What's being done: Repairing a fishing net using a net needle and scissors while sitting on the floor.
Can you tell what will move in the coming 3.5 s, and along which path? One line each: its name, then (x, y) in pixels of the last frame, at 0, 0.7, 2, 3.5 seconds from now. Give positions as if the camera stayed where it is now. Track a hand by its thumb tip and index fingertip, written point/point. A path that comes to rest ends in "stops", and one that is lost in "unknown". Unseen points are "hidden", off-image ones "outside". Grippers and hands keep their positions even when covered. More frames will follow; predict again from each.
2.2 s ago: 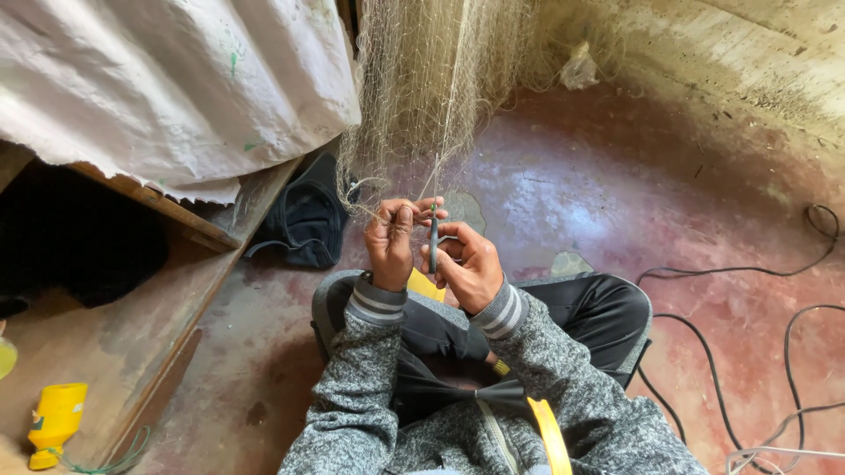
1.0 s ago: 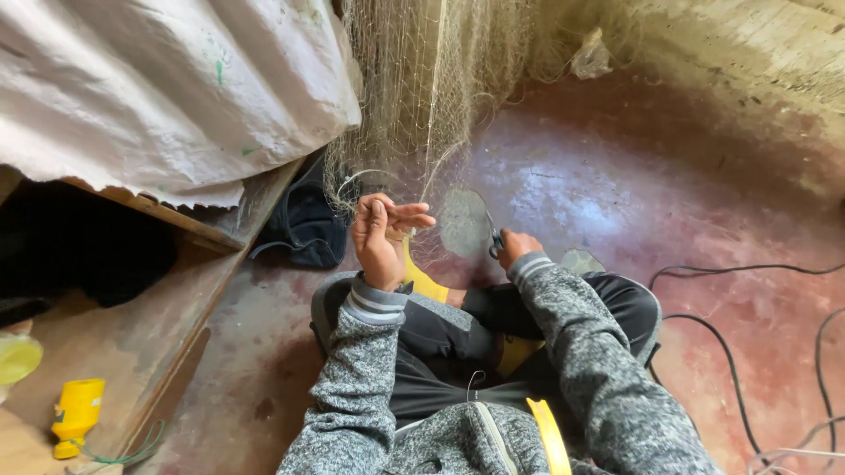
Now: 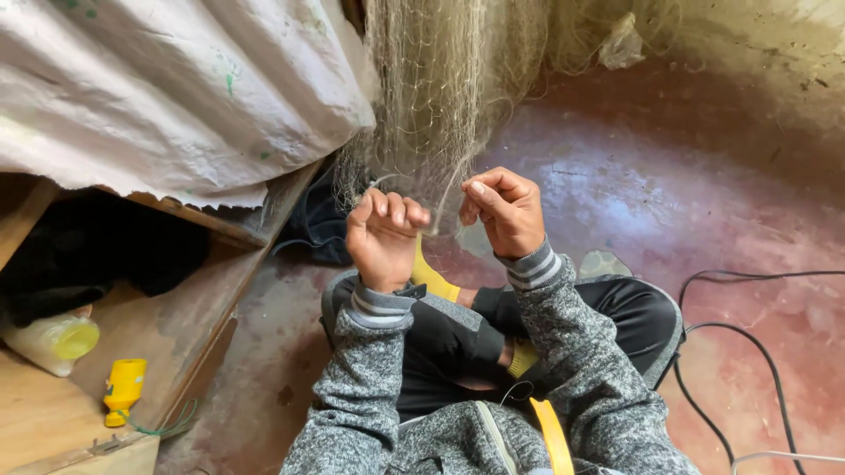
translucent fishing net: (425, 92) (440, 67) (438, 62) (442, 59)
left hand: (366, 199)/(380, 217) (423, 161)/(433, 145) (414, 147)/(418, 148) (423, 153)/(437, 153)
right hand: (471, 187)/(466, 187) (521, 143)/(505, 134) (495, 132)/(492, 130) (495, 130)/(492, 128)

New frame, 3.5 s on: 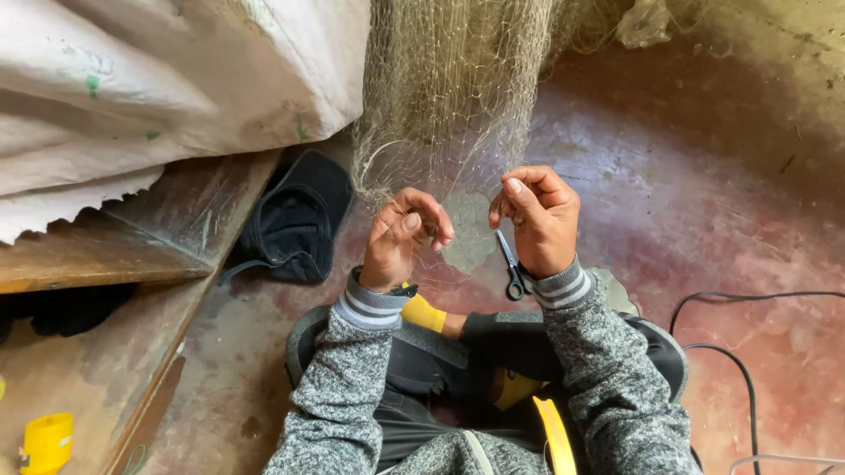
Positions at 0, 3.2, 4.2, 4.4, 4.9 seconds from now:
orange-yellow net needle: (556, 435) (556, 435) (556, 435) (534, 354) (485, 165)
translucent fishing net: (446, 82) (405, 106) (422, 114) (415, 120) (421, 124)
left hand: (417, 217)/(436, 212) (417, 194)/(427, 191) (418, 203)/(423, 187) (418, 208)/(425, 195) (428, 228)/(441, 195)
right hand: (512, 183)/(508, 178) (818, 371)/(815, 365) outside (579, 454)/(560, 443) (478, 174)/(474, 161)

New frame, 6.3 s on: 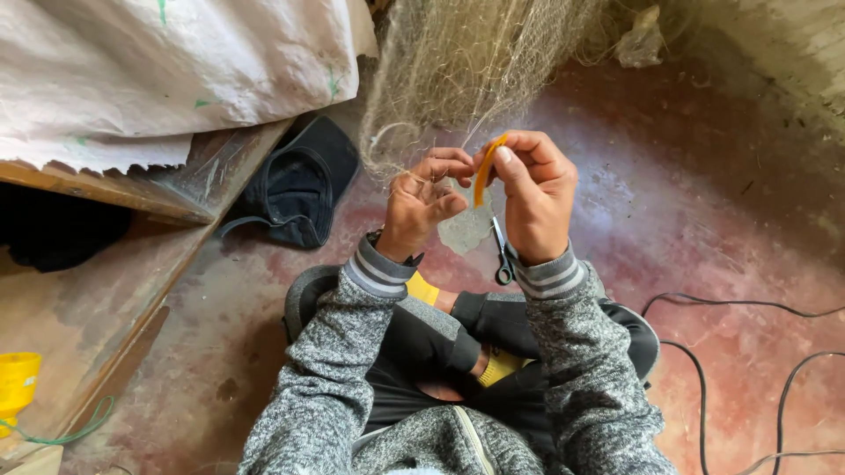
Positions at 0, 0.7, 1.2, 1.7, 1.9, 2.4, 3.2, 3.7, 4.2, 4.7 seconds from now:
orange-yellow net needle: (486, 166) (507, 160) (484, 167) (516, 156) (504, 158) (519, 177) (507, 182) (483, 165) (470, 167) (493, 165)
left hand: (468, 200)/(470, 165) (449, 179)/(458, 178) (456, 184)/(461, 184) (456, 190)/(464, 181) (481, 217)/(478, 178) (464, 191)/(470, 183) (471, 195)/(473, 179) (475, 201)/(471, 179) (475, 191)/(469, 181) (467, 189)/(466, 187)
right hand: (501, 152)/(499, 145) (526, 148)/(524, 140) (508, 154)/(504, 146) (540, 141)/(538, 135) (529, 144)/(526, 136) (543, 163)/(537, 155) (538, 173)/(533, 163) (513, 153)/(509, 143) (504, 156)/(497, 148) (524, 155)/(516, 144)

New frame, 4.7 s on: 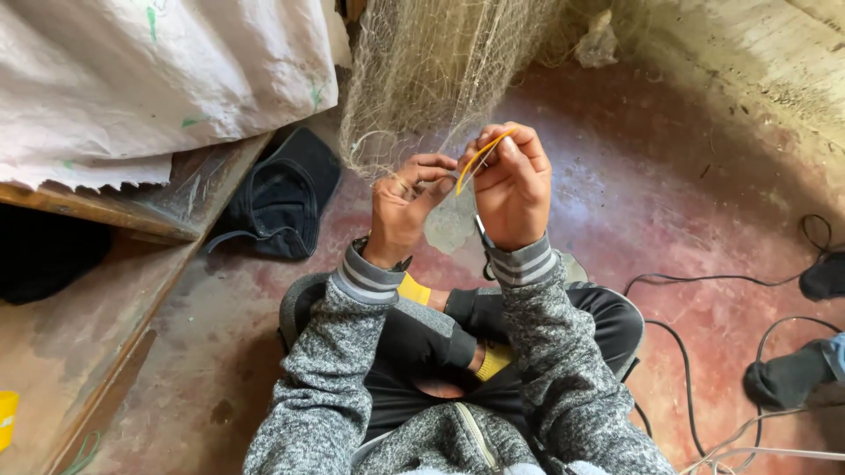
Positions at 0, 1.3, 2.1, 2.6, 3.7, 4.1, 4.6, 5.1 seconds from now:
orange-yellow net needle: (479, 156) (657, 134) (734, 194) (737, 212) (518, 157) (530, 135) (648, 177) (668, 180)
translucent fishing net: (429, 73) (437, 91) (440, 93) (437, 92) (451, 93) (446, 100) stops
left hand: (457, 180)/(456, 179) (422, 184)/(432, 195) (425, 189)/(435, 197) (422, 186)/(431, 196) (458, 220)/(464, 227) (478, 236)/(477, 230) (433, 218)/(434, 227) (414, 208)/(422, 213)
right hand: (508, 144)/(500, 134) (639, 137)/(632, 138) (780, 162)/(753, 164) (773, 170)/(754, 176) (531, 126)/(509, 132) (522, 135)/(503, 140) (674, 155)/(641, 163) (843, 214)/(808, 201)

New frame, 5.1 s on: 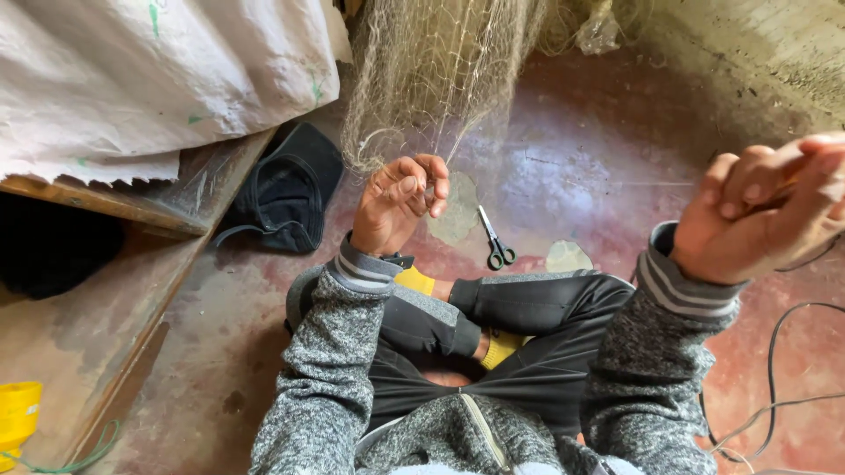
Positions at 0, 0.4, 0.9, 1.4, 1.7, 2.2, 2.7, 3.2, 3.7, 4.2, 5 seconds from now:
orange-yellow net needle: (658, 139) (674, 141) (504, 138) (591, 130) (696, 118) (740, 118) (767, 125) (500, 181) (500, 165) (510, 153) (499, 192)
translucent fishing net: (436, 77) (431, 76) (436, 72) (418, 73) (423, 80) (416, 81) (420, 80) (424, 76) (415, 76) (417, 77) (421, 66)
left hand: (412, 182)/(421, 187) (429, 179)/(434, 189) (470, 203)/(474, 187) (425, 175)/(438, 183) (415, 174)/(429, 176) (413, 181)/(426, 182) (413, 180)/(426, 182) (431, 178)/(441, 179) (426, 173)/(432, 176) (419, 170)/(408, 159) (411, 178)/(417, 180)
right hand: (833, 164)/(800, 156) (655, 140)/(637, 149) (516, 108)/(492, 111) (604, 100)/(582, 110) (719, 87)/(689, 100) (777, 101)/(742, 101) (799, 111)/(767, 110) (467, 178)/(471, 145) (473, 160)/(467, 160) (482, 157)/(476, 161) (474, 193)/(469, 193)

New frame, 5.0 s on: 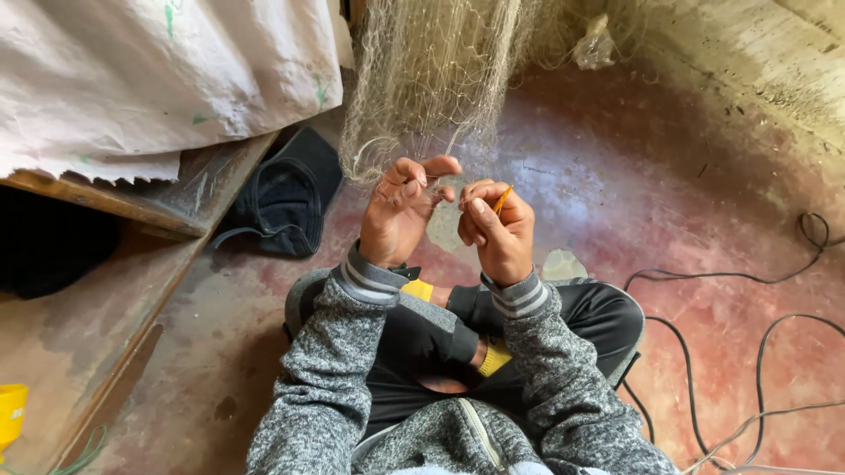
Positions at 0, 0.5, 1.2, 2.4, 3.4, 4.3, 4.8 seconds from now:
orange-yellow net needle: (502, 201) (513, 204) (510, 189) (494, 179) (475, 184) (475, 230) (466, 210)
left hand: (416, 185)/(421, 187) (436, 189)/(437, 187) stops
right hand: (478, 201)/(472, 201) (490, 202)/(482, 200) (480, 177)/(480, 175) (505, 188)/(483, 180) (467, 181)/(467, 168) (489, 242)/(470, 227) (476, 213)/(479, 203)

